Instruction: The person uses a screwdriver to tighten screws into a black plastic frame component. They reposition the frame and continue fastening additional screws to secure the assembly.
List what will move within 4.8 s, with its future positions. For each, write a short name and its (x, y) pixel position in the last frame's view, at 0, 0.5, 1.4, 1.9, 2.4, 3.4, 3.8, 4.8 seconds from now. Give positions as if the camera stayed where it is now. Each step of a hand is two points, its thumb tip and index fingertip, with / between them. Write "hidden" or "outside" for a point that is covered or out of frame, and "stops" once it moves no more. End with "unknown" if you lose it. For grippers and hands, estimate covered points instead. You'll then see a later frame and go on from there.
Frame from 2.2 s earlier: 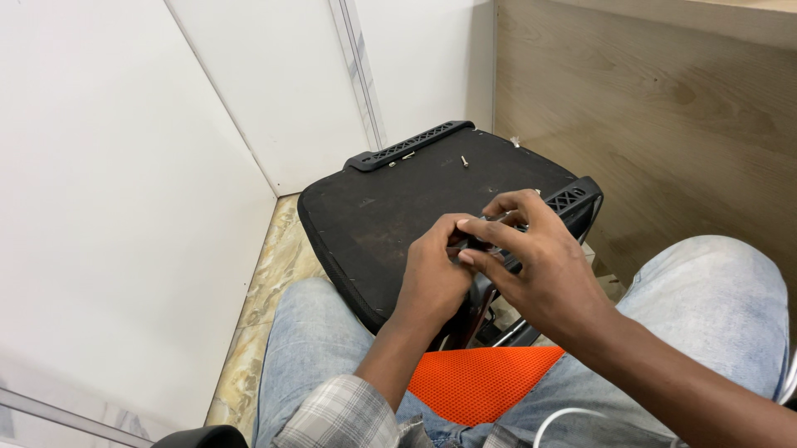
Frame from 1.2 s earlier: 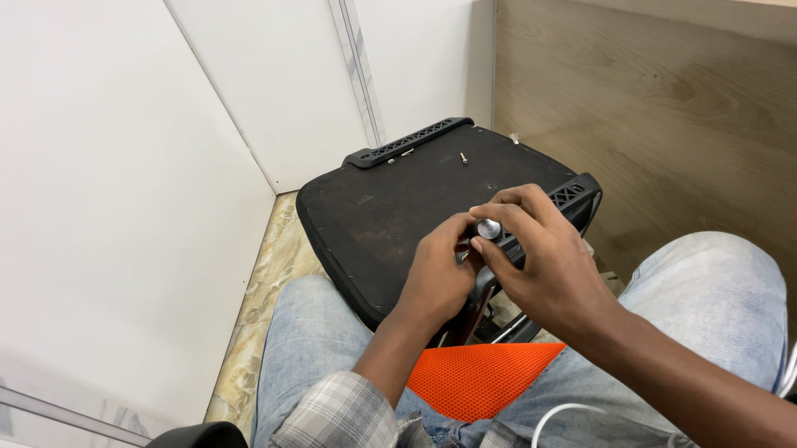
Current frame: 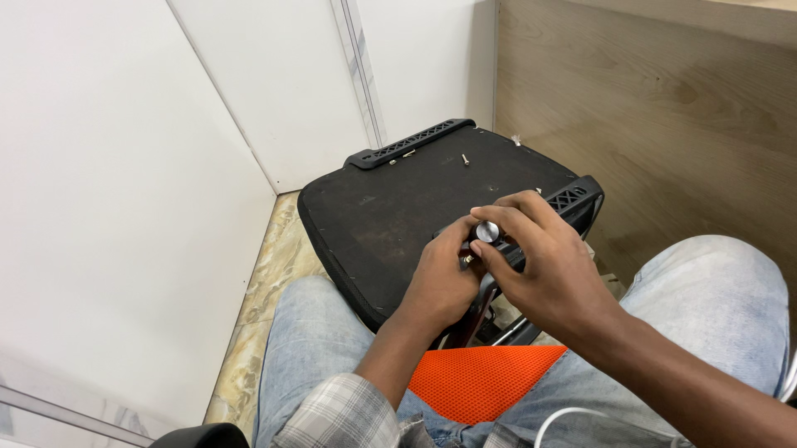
red and black screwdriver: (481, 239) (477, 238) (488, 236) (484, 232) (484, 234) (528, 240) (522, 247) (517, 217)
left hand: (492, 252)/(490, 225) (485, 247)/(487, 223) (491, 247)/(483, 215) (492, 242)/(488, 213) (491, 247)/(483, 223) (421, 275)/(393, 258) (431, 289)/(400, 268) (437, 286)/(424, 268)
right hand: (474, 251)/(477, 216) (476, 249)/(474, 215) (485, 247)/(483, 220) (484, 242)/(481, 198) (478, 248)/(470, 215) (523, 252)/(542, 228) (520, 258)/(528, 238) (500, 226)/(524, 182)

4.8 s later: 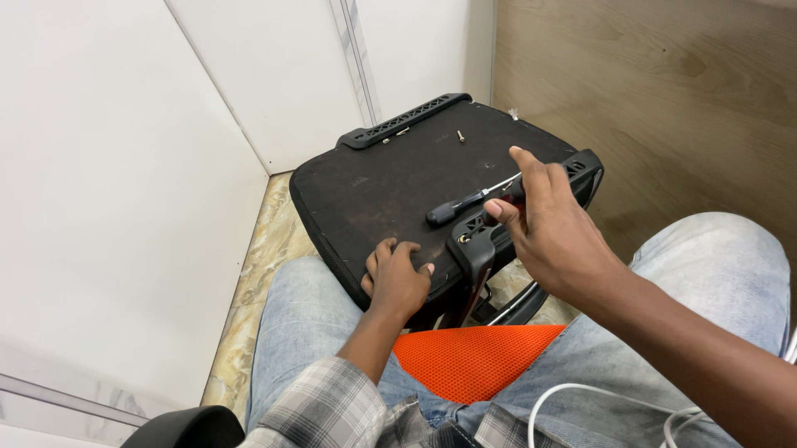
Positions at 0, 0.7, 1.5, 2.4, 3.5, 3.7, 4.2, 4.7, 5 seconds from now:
red and black screwdriver: (512, 197) (518, 202) (506, 221) (510, 245) (514, 255) (513, 251) (516, 229) (509, 237) (514, 227)
left hand: (431, 269)/(418, 251) (447, 268)/(440, 249) (473, 242)/(469, 203) (489, 232)/(511, 247) (493, 235)/(510, 250) (493, 233)/(509, 247) (486, 228)/(500, 239) (486, 224)/(503, 243) (499, 220)/(509, 237)
right hand: (495, 206)/(520, 160) (535, 191)/(519, 162) (514, 202)/(496, 174) (503, 242)/(534, 251) (497, 272)/(496, 242) (511, 272)/(536, 264) (517, 253)/(538, 240) (506, 257)/(512, 233) (515, 245)/(534, 227)

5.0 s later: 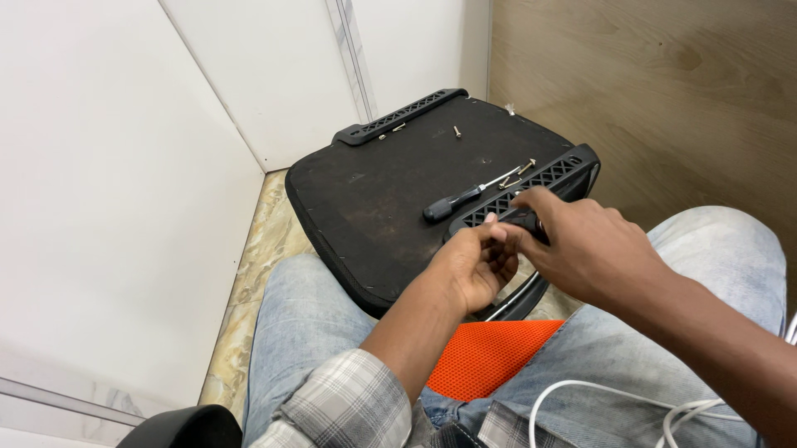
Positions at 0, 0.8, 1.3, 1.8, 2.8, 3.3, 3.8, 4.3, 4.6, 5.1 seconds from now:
red and black screwdriver: (513, 221) (518, 219) (521, 222) (522, 229) (519, 210) (480, 181) (439, 158) (437, 156) (440, 157) (444, 157)
left hand: (497, 215)/(508, 231) (496, 209)/(508, 226) (501, 207)/(517, 225) (502, 220)/(520, 230) (494, 217)/(484, 177) (496, 194)/(484, 175) (449, 170)/(445, 155) (451, 167)/(447, 151) (455, 168)/(445, 155) (456, 167)/(451, 147)
right hand: (514, 240)/(533, 221) (505, 231)/(528, 196) (515, 233)/(543, 227) (513, 227)/(540, 227) (527, 222)/(519, 211) (479, 169)/(485, 133) (430, 137)/(428, 109) (429, 128)/(424, 105) (433, 132)/(432, 115) (436, 125)/(431, 98)

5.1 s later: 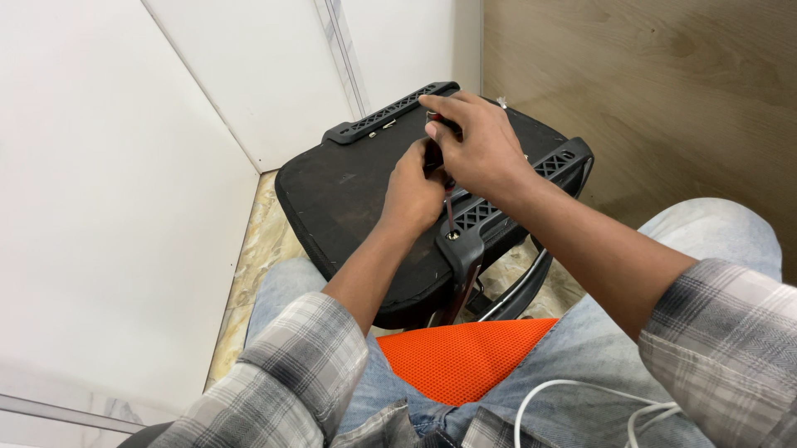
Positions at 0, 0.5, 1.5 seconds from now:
red and black screwdriver: (436, 156) (433, 159) (448, 194)
left hand: (449, 165)/(443, 145) (448, 164)/(438, 152) (460, 208)/(457, 182)
right hand: (426, 123)/(420, 95) (420, 121)/(416, 102) (444, 175)/(428, 141)

